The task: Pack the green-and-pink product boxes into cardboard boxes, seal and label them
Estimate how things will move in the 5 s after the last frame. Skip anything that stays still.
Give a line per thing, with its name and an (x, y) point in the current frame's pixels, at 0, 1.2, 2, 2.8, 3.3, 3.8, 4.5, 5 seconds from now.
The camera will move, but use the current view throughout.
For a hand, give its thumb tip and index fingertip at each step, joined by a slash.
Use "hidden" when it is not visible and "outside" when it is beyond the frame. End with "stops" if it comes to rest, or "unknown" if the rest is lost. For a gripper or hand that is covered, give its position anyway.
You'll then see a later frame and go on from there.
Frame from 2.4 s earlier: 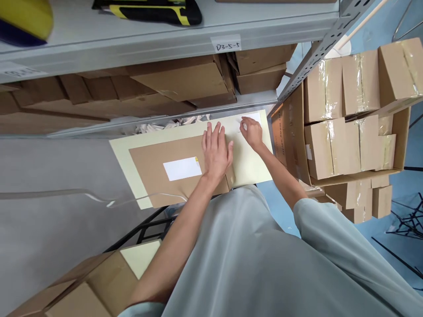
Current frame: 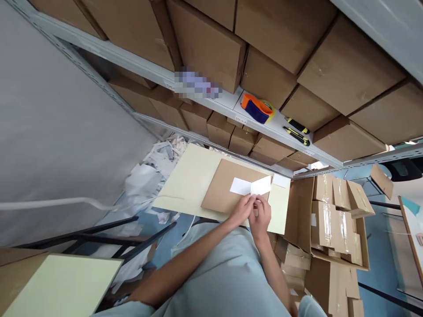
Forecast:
white adhesive label with yellow mark: (261, 186) (248, 195) (257, 184) (257, 195) (253, 185) (258, 185) (254, 184) (257, 190)
left hand: (259, 194)/(260, 201) (226, 199)/(228, 201) (241, 198)/(239, 199) (262, 202)/(260, 203) (252, 197)/(249, 200) unknown
right hand: (253, 205)/(251, 200) (254, 199)/(255, 198) (264, 186)/(265, 186) (266, 199)/(264, 198) (265, 197)/(262, 200) (264, 194)/(265, 196) (260, 188)/(261, 191) (264, 193)/(264, 196)

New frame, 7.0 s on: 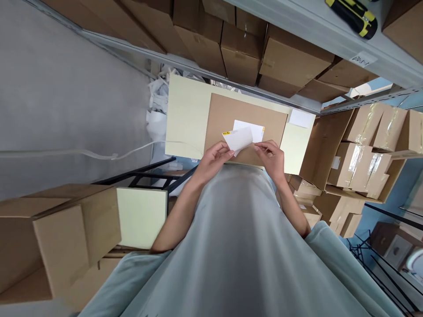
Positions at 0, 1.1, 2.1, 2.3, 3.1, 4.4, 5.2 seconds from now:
white adhesive label with yellow mark: (238, 139) (226, 164) (249, 132) stops
left hand: (237, 151)/(234, 151) (236, 149)/(235, 145) (251, 138)/(245, 146) (251, 137)/(245, 145) (249, 135)/(243, 142) (247, 136)/(248, 121) (241, 142)/(245, 127)
right hand: (255, 146)/(253, 146) (239, 177)/(237, 183) (258, 124)/(257, 126) (258, 122)/(257, 125) (256, 121)/(254, 124) (253, 137)/(254, 124) (250, 145)/(252, 132)

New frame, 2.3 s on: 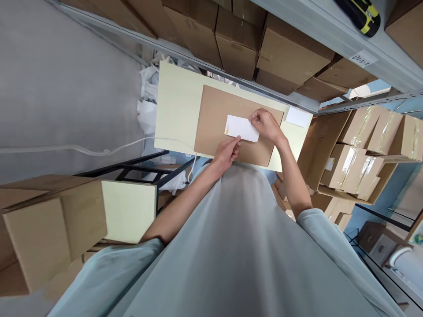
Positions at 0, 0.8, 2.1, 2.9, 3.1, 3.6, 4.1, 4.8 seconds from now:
left hand: (244, 135)/(238, 143) (242, 133)/(235, 140) (240, 134)/(241, 118) (234, 140)/(239, 124) stops
right hand: (252, 119)/(251, 122) (251, 119)/(248, 122) (246, 135)/(248, 121) (243, 143)/(246, 130) (250, 146)/(255, 133) (250, 146)/(256, 135) (250, 146)/(256, 137) (236, 139)/(240, 126)

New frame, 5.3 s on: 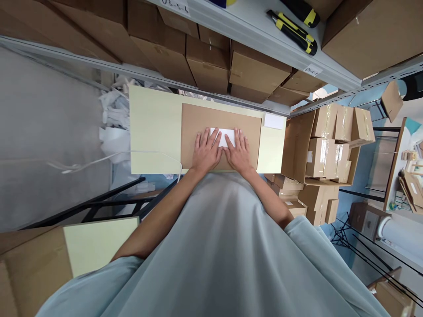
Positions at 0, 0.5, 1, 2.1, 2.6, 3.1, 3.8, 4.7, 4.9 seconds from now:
flat brown cardboard box with white label: (221, 138) (221, 138) (221, 138) (219, 138) (227, 165) (260, 225) (301, 283) (326, 266) (328, 255)
white adhesive label with yellow mark: (225, 138) (225, 138) (225, 138) (222, 134) (237, 149) hidden hidden hidden hidden
left hand: (222, 148)/(221, 133) (224, 147)/(224, 132) (225, 147)/(226, 135) (176, 146)/(185, 147) unknown
right hand: (226, 148)/(227, 136) (243, 155)/(245, 144) (235, 150)/(234, 139) unknown

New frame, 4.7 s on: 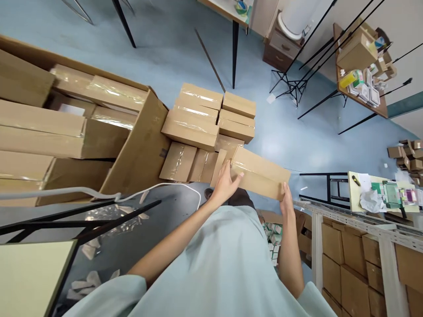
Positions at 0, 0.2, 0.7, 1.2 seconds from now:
flat brown cardboard box with white label: (260, 173) (256, 157) (250, 134) (242, 133)
left hand: (241, 174)/(231, 159) (242, 156)/(231, 144) (245, 134)/(233, 126) (235, 132)/(225, 126)
right hand: (284, 184)/(283, 179) (277, 165)/(277, 164) (265, 139)/(264, 142) (259, 138)/(258, 141)

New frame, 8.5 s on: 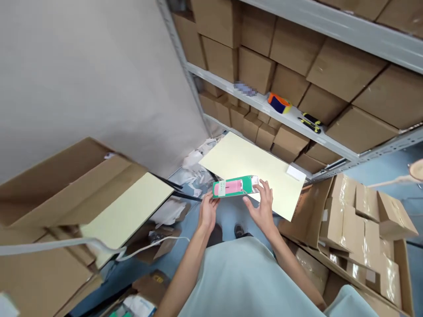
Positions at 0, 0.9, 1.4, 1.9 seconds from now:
green-and-pink product box: (235, 187) (240, 155) (251, 140) (252, 135)
left hand: (211, 195)/(212, 192) (227, 160)/(230, 162) (238, 146)/(243, 153) (240, 139)/(243, 143)
right hand: (245, 197)/(251, 188) (246, 148)/(252, 149) (251, 128)/(261, 127) (261, 125)/(268, 127)

